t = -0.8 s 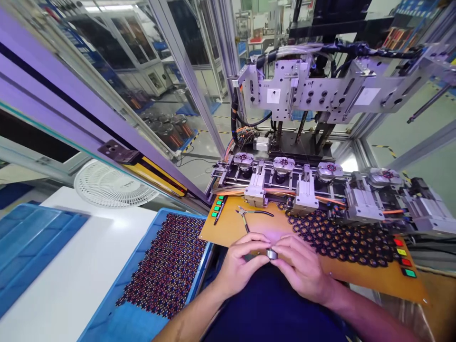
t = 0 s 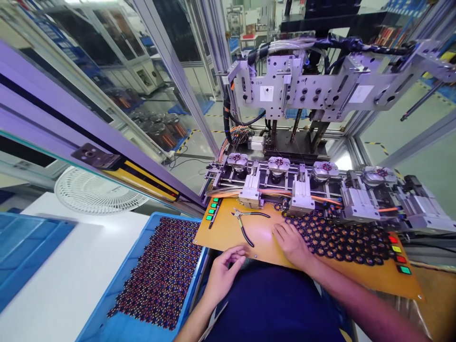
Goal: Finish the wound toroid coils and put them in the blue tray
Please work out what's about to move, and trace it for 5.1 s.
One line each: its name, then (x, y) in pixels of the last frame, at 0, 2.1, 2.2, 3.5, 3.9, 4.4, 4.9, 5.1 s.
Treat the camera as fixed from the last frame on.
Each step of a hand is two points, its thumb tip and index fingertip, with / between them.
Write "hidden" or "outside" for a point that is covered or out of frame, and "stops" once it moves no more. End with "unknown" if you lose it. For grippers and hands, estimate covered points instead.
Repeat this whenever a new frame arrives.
diagonal wire cutters: (244, 220) (217, 260) (221, 257) (231, 148) (233, 149) (257, 138) (289, 149) (290, 150)
left hand: (244, 257)/(244, 248) (216, 283)/(251, 261) (217, 271)/(254, 251) (239, 229)/(237, 232) stops
right hand: (278, 236)/(272, 230) (247, 254)/(235, 267) (249, 253)/(232, 263) (233, 152)/(238, 158) (234, 153)/(237, 159) (256, 143)/(266, 153) (286, 156)/(292, 161) (288, 157)/(293, 162)

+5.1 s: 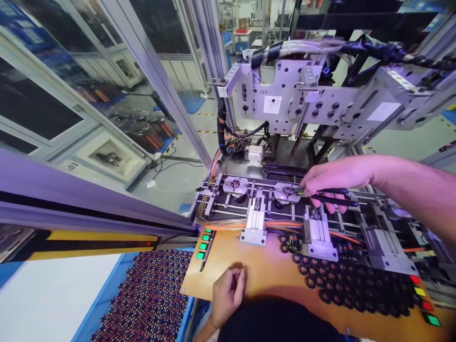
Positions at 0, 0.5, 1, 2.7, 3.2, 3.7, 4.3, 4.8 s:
diagonal wire cutters: (315, 194) (312, 194) (392, 199) outside outside outside (271, 276) (273, 288)
right hand: (308, 196)/(315, 203) (306, 199)/(313, 205) (381, 199)/(389, 207) outside outside/(451, 216) outside/(428, 221) (275, 284)/(264, 276) (320, 251)/(308, 237)

